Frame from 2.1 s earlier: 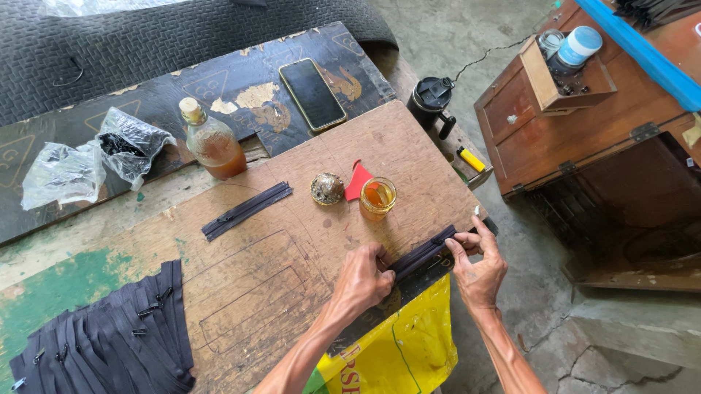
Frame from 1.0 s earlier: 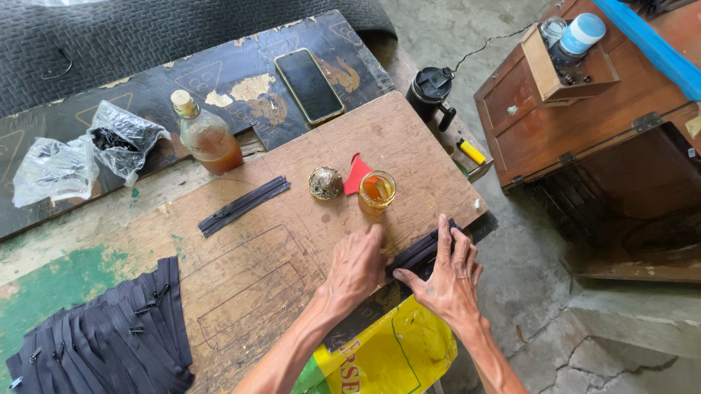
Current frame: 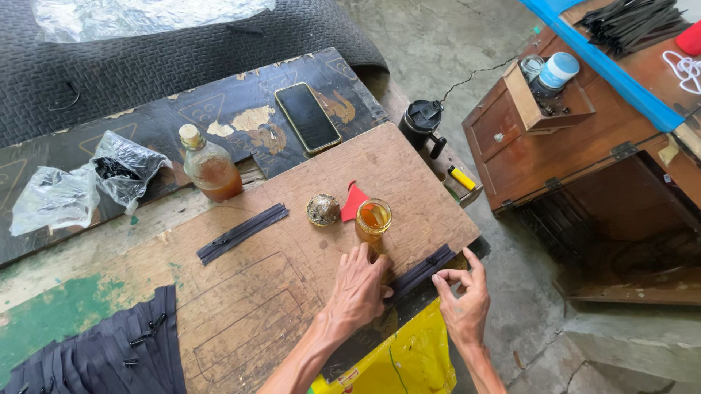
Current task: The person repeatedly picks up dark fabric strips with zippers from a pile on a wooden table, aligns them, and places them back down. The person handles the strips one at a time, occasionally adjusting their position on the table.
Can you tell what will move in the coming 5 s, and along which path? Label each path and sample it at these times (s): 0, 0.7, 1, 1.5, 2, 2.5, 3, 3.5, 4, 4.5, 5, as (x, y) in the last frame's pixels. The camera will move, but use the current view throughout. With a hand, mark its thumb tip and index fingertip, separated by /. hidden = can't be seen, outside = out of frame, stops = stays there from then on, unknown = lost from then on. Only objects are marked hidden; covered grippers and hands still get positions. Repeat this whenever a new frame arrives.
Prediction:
right hand: (436, 278)/(463, 251) (523, 312)/(555, 270) (488, 251)/(488, 217) (431, 231)/(445, 185) (414, 236)/(380, 214) (399, 235)/(366, 221) (415, 246)/(383, 226) (417, 246)/(388, 239) (466, 278)/(461, 257) (457, 280)/(453, 260) (449, 289)/(438, 270)

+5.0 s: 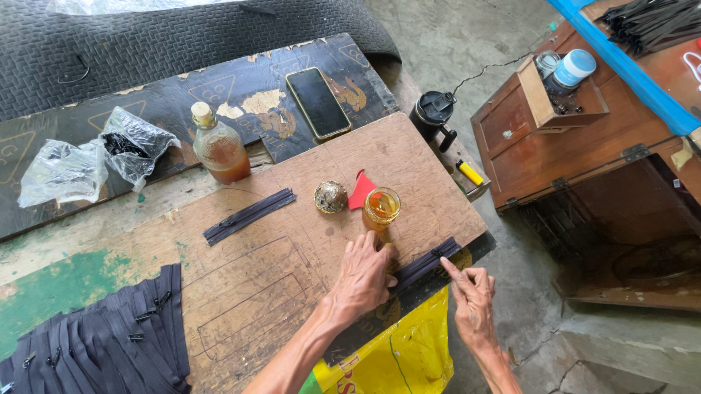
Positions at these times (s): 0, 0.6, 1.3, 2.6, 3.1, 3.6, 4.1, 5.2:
left hand: (389, 288)/(390, 261) (388, 288)/(389, 259) (385, 289)/(390, 257) (383, 290)/(389, 261) (385, 288)/(388, 260) (386, 286)/(389, 260) (387, 287)/(389, 261) (381, 291)/(387, 280)
right hand: (455, 281)/(445, 262) (434, 299)/(422, 277) (432, 297)/(422, 275) (457, 285)/(445, 261) (465, 278)/(451, 261) (477, 278)/(457, 251) (476, 277)/(457, 251) (434, 306)/(414, 292)

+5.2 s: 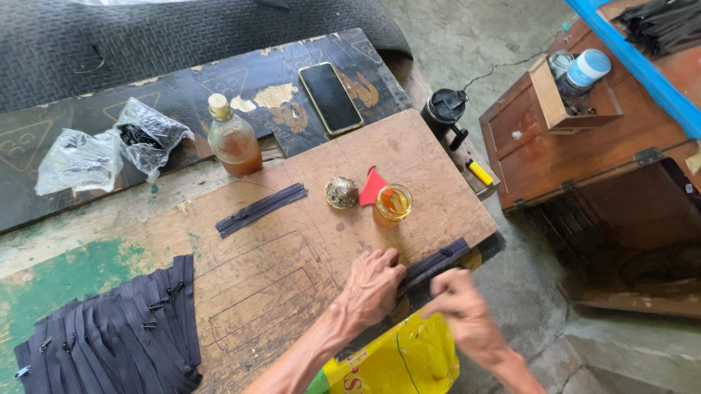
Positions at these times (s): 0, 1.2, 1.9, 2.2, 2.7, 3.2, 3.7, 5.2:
dark navy zipper strip: (434, 263) (431, 261) (438, 260) (438, 260) (440, 262) (443, 259) stops
left hand: (391, 288)/(398, 278) (385, 274)/(387, 264) (408, 281)/(402, 278) (409, 283)/(402, 275) (402, 289)/(433, 265) (406, 290)/(438, 271) stops
right hand: (445, 305)/(425, 290) (449, 251)/(471, 224) (451, 249)/(468, 223) (451, 250)/(468, 225) (464, 245)/(485, 223) (468, 244)/(488, 222) (467, 247)/(491, 226) (451, 275)/(484, 241)

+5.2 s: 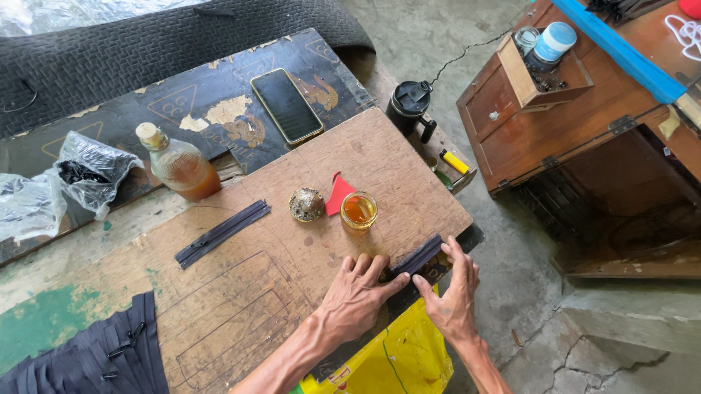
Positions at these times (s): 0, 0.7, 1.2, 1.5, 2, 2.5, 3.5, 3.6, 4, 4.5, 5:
dark navy zipper strip: (415, 262) (402, 266) (404, 268) (404, 267) (401, 269) (397, 274) (406, 262) (406, 261) (406, 260) (407, 260) (402, 265)
left hand: (377, 300)/(407, 275) (375, 304)/(403, 277) (373, 306)/(401, 278) (374, 308)/(401, 278) (375, 308)/(400, 279) (377, 308)/(402, 280) (372, 307)/(399, 276) (372, 307)/(400, 275) (371, 300)/(401, 273) (369, 298)/(402, 271) (371, 300)/(379, 247)
right hand: (422, 276)/(450, 238) (415, 237)/(395, 211) (386, 227)/(351, 214) (391, 223)/(356, 211) (399, 231)/(360, 211) (403, 248)/(367, 223) (489, 228)/(483, 214) (465, 244)/(458, 224) (449, 271)/(444, 247) (445, 275)/(437, 252) (443, 273)/(437, 250)

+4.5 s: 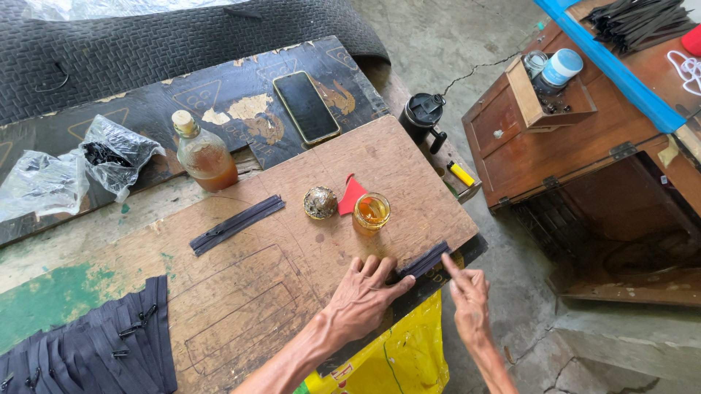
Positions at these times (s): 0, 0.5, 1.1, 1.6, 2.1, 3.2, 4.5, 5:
left hand: (380, 299)/(414, 275) (382, 302)/(393, 250) (380, 296)/(388, 248) (376, 293)/(381, 243) (366, 290)/(379, 241) (371, 289)/(377, 245) (380, 289)/(384, 278) (398, 298)/(398, 286)
right hand: (452, 283)/(446, 260) (451, 281)/(446, 258) (429, 302)/(417, 279) (442, 291)/(435, 268) (420, 308)/(407, 283) (405, 332)/(388, 305) (411, 330)/(386, 302) (408, 354)/(391, 336)

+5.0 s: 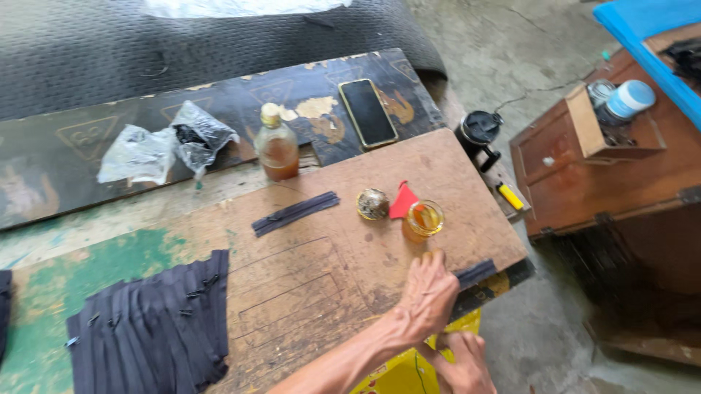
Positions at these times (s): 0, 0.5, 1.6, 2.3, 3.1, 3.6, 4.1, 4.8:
dark navy zipper strip: (462, 279) (320, 242) (302, 226) stops
dark navy zipper strip: hidden hidden hidden (297, 289) (462, 274) (466, 272) stops
left hand: (440, 303)/(440, 290) (291, 253)/(293, 254) (182, 271)/(179, 271) (289, 299)/(285, 291) (430, 287)/(422, 301) (438, 281)/(429, 296) (438, 283)/(431, 293) (441, 287)/(431, 292)
right hand: (442, 360)/(427, 339) (471, 338)/(460, 331) (425, 321)/(416, 308) (401, 312)/(401, 282) (493, 261)/(507, 240) (504, 256)/(518, 238) (510, 260)/(522, 240) (501, 260)/(515, 243)

